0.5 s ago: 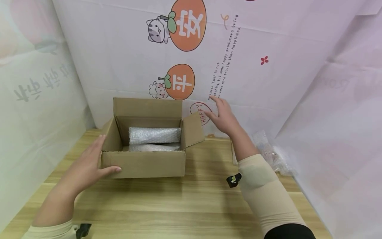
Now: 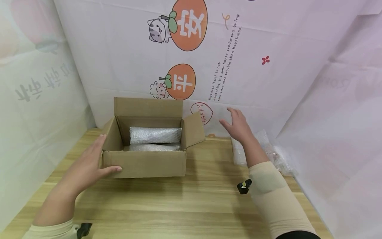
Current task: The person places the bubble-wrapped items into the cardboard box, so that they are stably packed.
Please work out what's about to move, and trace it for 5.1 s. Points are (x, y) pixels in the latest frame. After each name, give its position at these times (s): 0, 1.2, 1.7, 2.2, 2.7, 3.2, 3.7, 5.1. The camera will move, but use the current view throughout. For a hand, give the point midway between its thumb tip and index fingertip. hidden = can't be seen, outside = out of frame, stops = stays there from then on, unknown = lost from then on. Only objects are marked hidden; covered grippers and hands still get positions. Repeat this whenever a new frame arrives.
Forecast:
white bubble-wrapped packet: (238, 153) (238, 153) (238, 149) (236, 150) (235, 150) (233, 149) (228, 135) (183, 110)
right hand: (228, 114) (243, 145) (241, 150) (240, 152) (242, 150) (238, 146) (234, 133) (197, 112)

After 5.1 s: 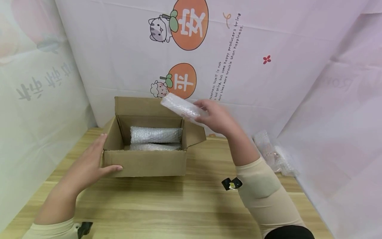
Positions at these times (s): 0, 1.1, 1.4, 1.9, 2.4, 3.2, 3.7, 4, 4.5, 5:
white bubble-wrapped packet: (184, 109) (149, 134) (147, 144) (154, 147) stops
right hand: (198, 112) (164, 134) (161, 138) (168, 131) (190, 118) (225, 118) (241, 128) (247, 136) (250, 146) (253, 152)

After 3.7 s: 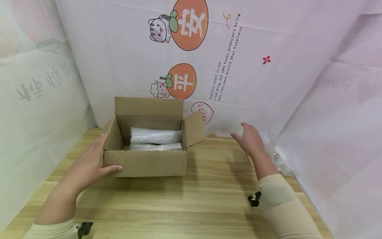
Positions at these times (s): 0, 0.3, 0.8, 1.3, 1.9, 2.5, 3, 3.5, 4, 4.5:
bubble-wrapped pink and gray item: (251, 149) (251, 149) (251, 149) (251, 149) (249, 148) (245, 142) (237, 131) (227, 119) (212, 108) (185, 108)
right hand: (241, 128) (247, 136) (250, 146) (253, 152) (256, 150) (254, 144) (247, 136) (239, 124) (225, 114) (201, 112)

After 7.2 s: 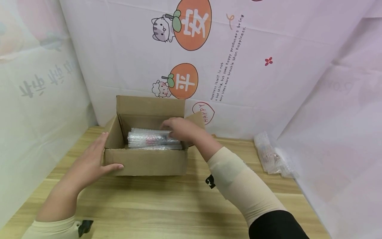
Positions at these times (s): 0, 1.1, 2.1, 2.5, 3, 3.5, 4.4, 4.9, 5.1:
wide bubble-wrapped item with blue spot: (267, 153) (267, 153) (267, 153) (266, 151) (264, 151) (264, 152) (256, 144) (247, 130) (241, 123)
right hand: (169, 132) (229, 111) (261, 139) (265, 148) (267, 154) (268, 156) (262, 148) (254, 137) (250, 132)

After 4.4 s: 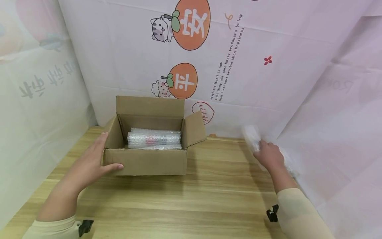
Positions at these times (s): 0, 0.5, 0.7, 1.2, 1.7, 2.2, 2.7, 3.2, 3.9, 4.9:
wide bubble-wrapped item with blue spot: (255, 143) (245, 129) (240, 122) (226, 108) (205, 98) (176, 99) (148, 118) (144, 136) (147, 139) (148, 139)
right hand: (261, 147) (253, 136) (250, 131) (236, 119) (217, 110) (191, 111) (167, 127) (162, 140) (157, 141) (162, 134)

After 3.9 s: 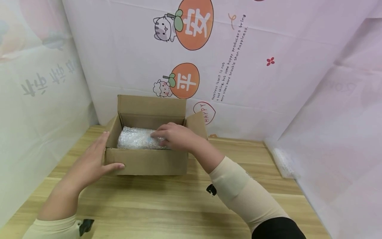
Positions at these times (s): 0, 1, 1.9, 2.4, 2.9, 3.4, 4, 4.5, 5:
slim white bubble-wrapped roll: (283, 161) (283, 161) (283, 161) (283, 161) (283, 161) (283, 161) (284, 153) (283, 154) (276, 145)
right hand: (159, 141) (163, 134) (227, 112) (255, 124) (273, 139) (283, 154) (288, 162) (288, 162) (284, 154)

